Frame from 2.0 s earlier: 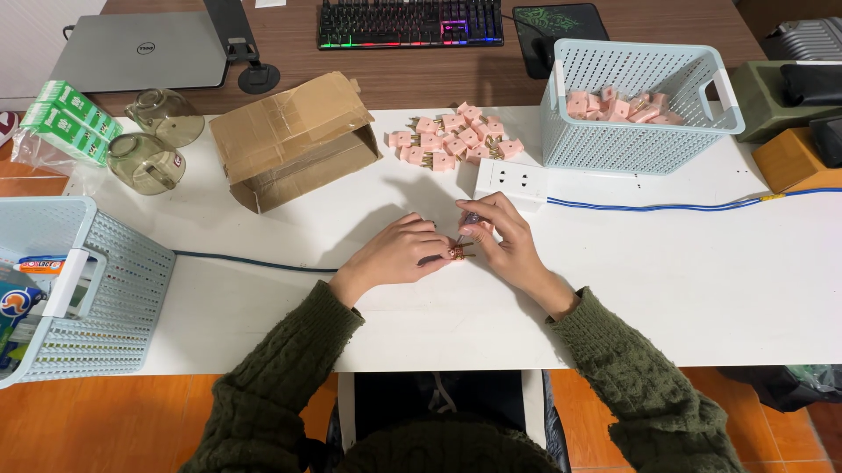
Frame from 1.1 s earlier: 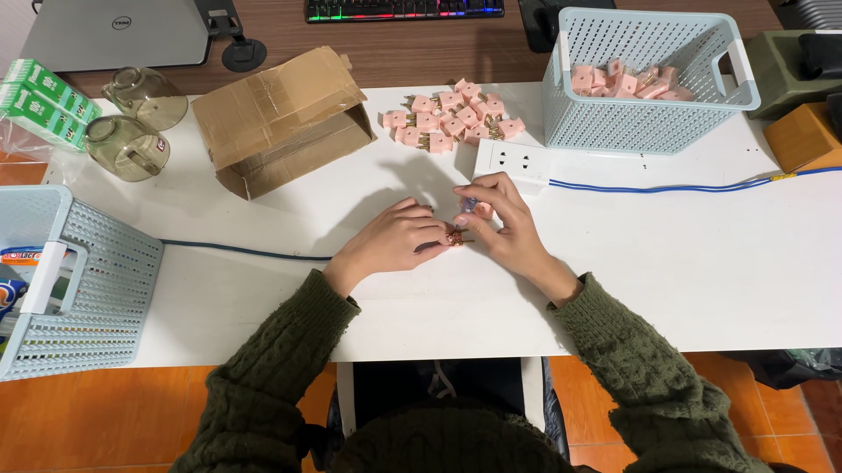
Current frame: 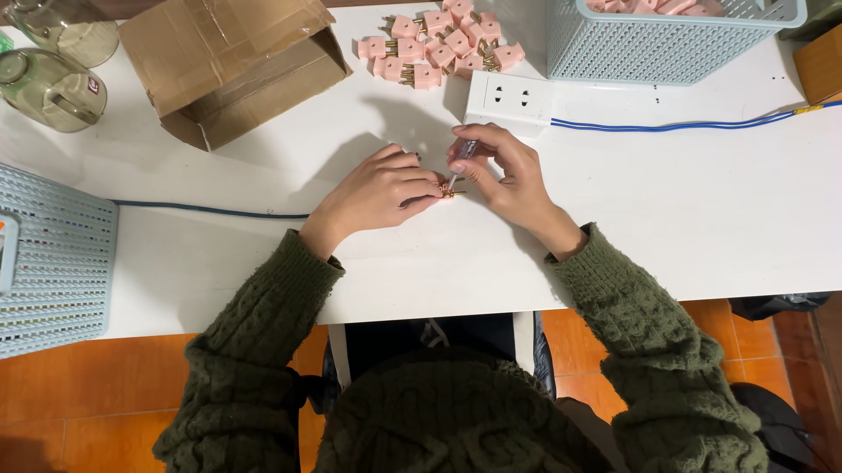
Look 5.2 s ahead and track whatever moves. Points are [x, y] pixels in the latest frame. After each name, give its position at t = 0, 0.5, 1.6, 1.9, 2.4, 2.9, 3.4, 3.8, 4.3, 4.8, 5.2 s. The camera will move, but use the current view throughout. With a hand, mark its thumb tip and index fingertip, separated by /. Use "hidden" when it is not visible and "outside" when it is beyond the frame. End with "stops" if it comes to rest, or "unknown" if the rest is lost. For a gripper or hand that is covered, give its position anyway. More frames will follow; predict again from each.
clear-handled tester screwdriver: [463, 158] [458, 163] [457, 170] [457, 173] [458, 170] [459, 170] [459, 173] [460, 170] [497, 143] [468, 182] [466, 182]
right hand: [452, 163]/[455, 130] [443, 171]/[447, 139] [451, 178]/[443, 148] [451, 182]/[443, 153] [460, 172]/[444, 147] [456, 178]/[441, 150] [456, 178]/[441, 155] [451, 185]/[442, 153] [463, 151]/[466, 115] [442, 198]/[450, 187] [445, 201]/[445, 182]

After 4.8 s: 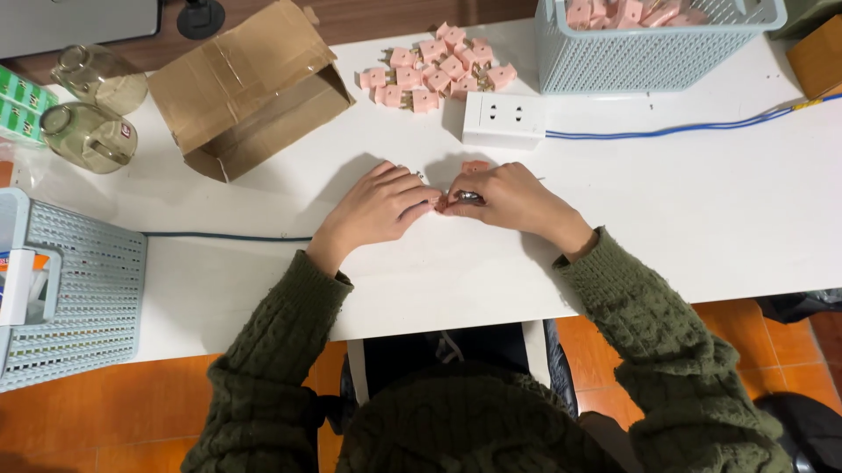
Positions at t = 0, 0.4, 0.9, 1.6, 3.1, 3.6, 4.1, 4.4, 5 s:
clear-handled tester screwdriver: [470, 196] [467, 196] [469, 193] [464, 193] [478, 152] [467, 162] [458, 174] stops
dark blue cable with stripped ends: [253, 238] [254, 237] [250, 230] [244, 225] [262, 223] stops
left hand: [433, 206]/[434, 199] [431, 203]/[429, 201] [410, 191]/[419, 187] [408, 189]/[405, 167] [450, 207]/[445, 188] [450, 207]/[443, 192] stops
right hand: [445, 212]/[452, 202] [448, 215]/[447, 197] [450, 214]/[451, 191] [450, 212]/[448, 189] [470, 161]/[470, 124] [466, 165]/[458, 134] [446, 187]/[445, 158] [445, 180]/[442, 157] [455, 176]/[444, 158]

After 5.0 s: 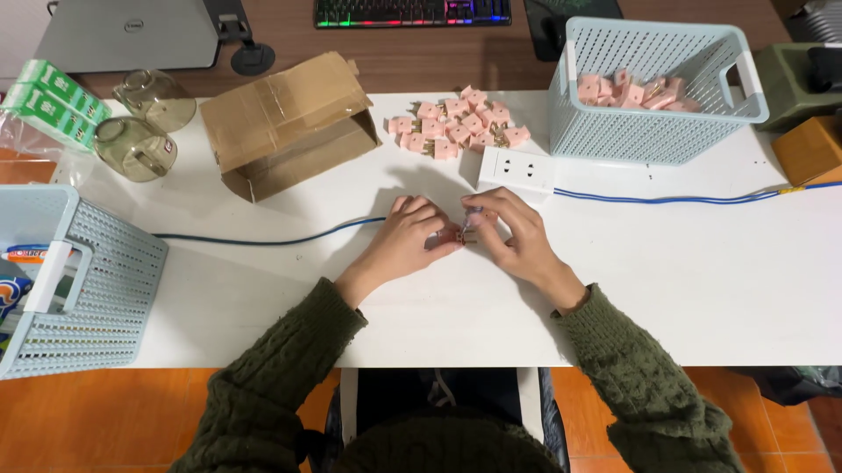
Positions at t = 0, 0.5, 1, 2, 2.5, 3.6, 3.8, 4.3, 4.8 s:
clear-handled tester screwdriver: [471, 218] [486, 205] [513, 213] [479, 225] [478, 233] [477, 232] [478, 232] [482, 230] [490, 227]
pink plug cover: [488, 215] [488, 215] [485, 217] [453, 221] [452, 232] [453, 234] [454, 235] [458, 233] [462, 227]
left hand: [459, 249]/[448, 233] [460, 248]/[452, 234] [456, 246]/[457, 217] [442, 212]/[435, 231] [425, 203]/[423, 202] [435, 220]/[427, 221] [448, 225]/[441, 219] [448, 237]/[442, 235] [452, 234]/[447, 230]
right hand: [471, 217]/[463, 200] [487, 204]/[491, 181] [481, 227]/[484, 202] [452, 236]/[458, 211] [455, 244]/[462, 227] [466, 251]/[467, 227] [461, 255]/[463, 232] [465, 248]/[466, 226] [467, 245]/[468, 219]

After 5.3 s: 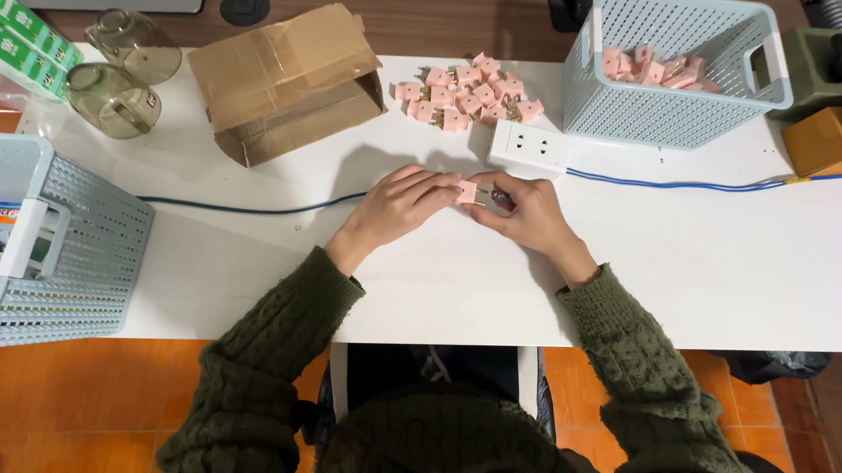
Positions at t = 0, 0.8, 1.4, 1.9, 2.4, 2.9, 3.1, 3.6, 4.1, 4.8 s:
clear-handled tester screwdriver: [500, 196] [456, 188] [472, 169] [471, 175] [478, 173] [496, 159] [503, 152] [475, 162] stops
pink plug body with brass pins: [467, 193] [413, 127] [435, 148] [445, 158] [451, 159] [437, 148] [423, 139] [418, 134] [420, 138] [430, 146]
pink plug cover: [466, 192] [413, 127] [435, 148] [445, 158] [451, 159] [437, 148] [423, 139] [418, 134] [420, 138] [430, 146]
left hand: [455, 194]/[451, 196] [411, 142]/[408, 119] [435, 165]/[430, 145] [451, 176]/[445, 156] [444, 168]/[452, 163] [423, 153]/[432, 148] [409, 146]/[417, 139] [403, 140]/[412, 134] [407, 145]/[415, 138] [426, 162]/[422, 151]
right hand: [470, 214]/[473, 185] [442, 189]/[441, 182] [457, 170]/[460, 163] [459, 173]/[461, 167] [458, 172]/[463, 166] [498, 147]/[488, 138] [511, 142]/[496, 136] [477, 172]/[477, 154] [477, 175]/[479, 160] [476, 178]/[488, 165]

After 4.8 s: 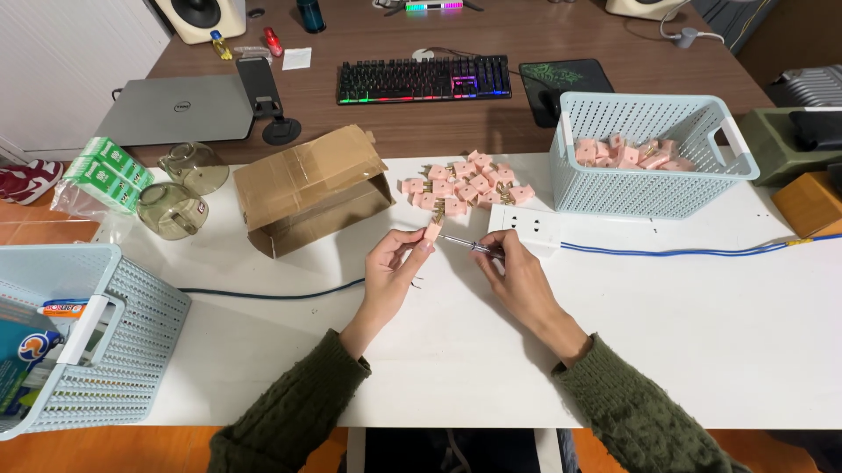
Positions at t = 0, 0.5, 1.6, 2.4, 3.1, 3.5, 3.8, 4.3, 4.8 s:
clear-handled tester screwdriver: [476, 247] [475, 251] [472, 249] [472, 251] [466, 251] [472, 254] [463, 259] [470, 264] [476, 263]
right hand: [477, 257]/[487, 244] [470, 257]/[479, 246] [472, 252]/[465, 250] [470, 253]/[464, 249] [470, 252]/[464, 252] [463, 261]/[468, 255] [462, 266]/[460, 267] [470, 263]/[482, 242] [497, 244]/[509, 207]

